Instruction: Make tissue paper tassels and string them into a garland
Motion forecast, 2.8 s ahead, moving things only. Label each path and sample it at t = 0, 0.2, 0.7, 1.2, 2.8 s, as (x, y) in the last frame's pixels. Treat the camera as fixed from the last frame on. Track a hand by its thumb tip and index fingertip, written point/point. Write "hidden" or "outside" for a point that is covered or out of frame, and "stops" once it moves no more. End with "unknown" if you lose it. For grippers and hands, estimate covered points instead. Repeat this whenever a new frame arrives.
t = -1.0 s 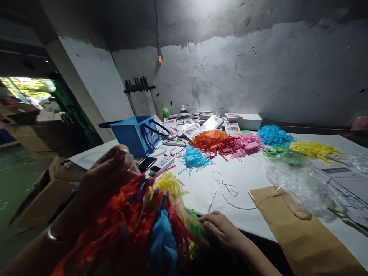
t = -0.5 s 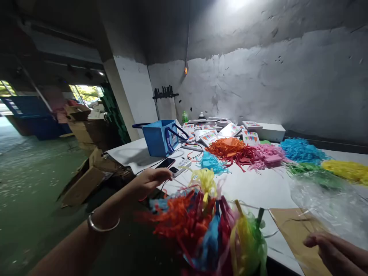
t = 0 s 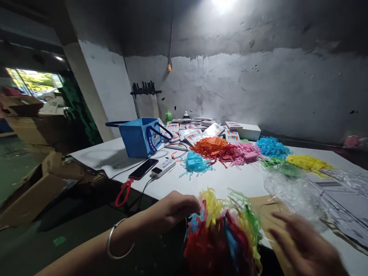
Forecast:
multicolored tissue tassel bunch: (221, 236) (206, 237) (192, 246) (211, 249) (230, 255)
thin white ribbon: (216, 206) (212, 211) (202, 223) (240, 219) (251, 248)
left hand: (198, 210)/(200, 217) (202, 213)/(203, 222) (192, 208)/(195, 214) (211, 253)/(221, 228) outside
right hand: (259, 233)/(256, 217) (213, 246)/(209, 249) (199, 234)/(203, 244) (215, 249)/(214, 255) (272, 267)/(264, 256)

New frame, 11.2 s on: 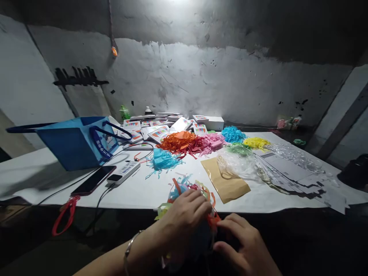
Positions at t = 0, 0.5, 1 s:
multicolored tissue tassel bunch: (189, 221) (198, 223) (206, 228)
thin white ribbon: (212, 238) (220, 228) hidden
left hand: (209, 210)/(210, 215) (212, 227)/(218, 232) (211, 236)/(204, 198)
right hand: (220, 243)/(217, 231) (212, 245)/(210, 222) (210, 237)/(210, 219)

